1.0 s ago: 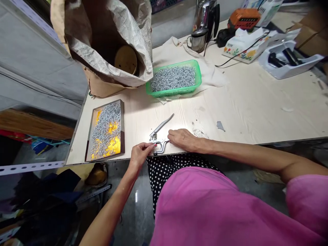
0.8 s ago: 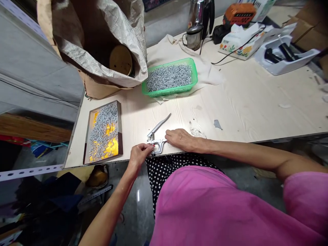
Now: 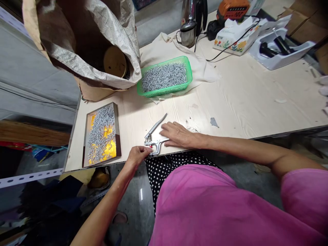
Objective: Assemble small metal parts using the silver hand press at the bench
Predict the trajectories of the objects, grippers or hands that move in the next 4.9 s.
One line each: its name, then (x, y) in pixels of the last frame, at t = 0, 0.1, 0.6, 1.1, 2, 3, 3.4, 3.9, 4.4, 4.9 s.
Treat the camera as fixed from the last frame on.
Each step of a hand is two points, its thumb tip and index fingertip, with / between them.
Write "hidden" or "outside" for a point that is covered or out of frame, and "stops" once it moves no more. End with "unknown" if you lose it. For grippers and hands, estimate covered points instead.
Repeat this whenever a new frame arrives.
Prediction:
silver hand press: (156, 139) (155, 139) (155, 140) (156, 139) (165, 135) (156, 135) (156, 128) (149, 141) (150, 139) (154, 137)
small metal pin: (151, 150) (151, 150) (151, 150) (151, 150) hidden (150, 147) (147, 125) (142, 79) hidden hidden
left hand: (155, 149)/(151, 153) (155, 149)/(151, 153) (156, 149)/(150, 155) (155, 148)/(150, 154) (166, 140)/(165, 126) (180, 151)/(178, 137) (183, 153)/(177, 143) (112, 150)/(115, 149) (110, 147)/(112, 148) (151, 145)/(148, 148)
right hand: (165, 143)/(162, 135) (166, 144)/(159, 128) (168, 145)/(156, 125) (167, 141)/(158, 125) (172, 140)/(169, 128) (166, 118)/(166, 117) (149, 148)/(152, 148) (146, 85)/(142, 84) (162, 139)/(164, 137) (166, 138)/(167, 140)

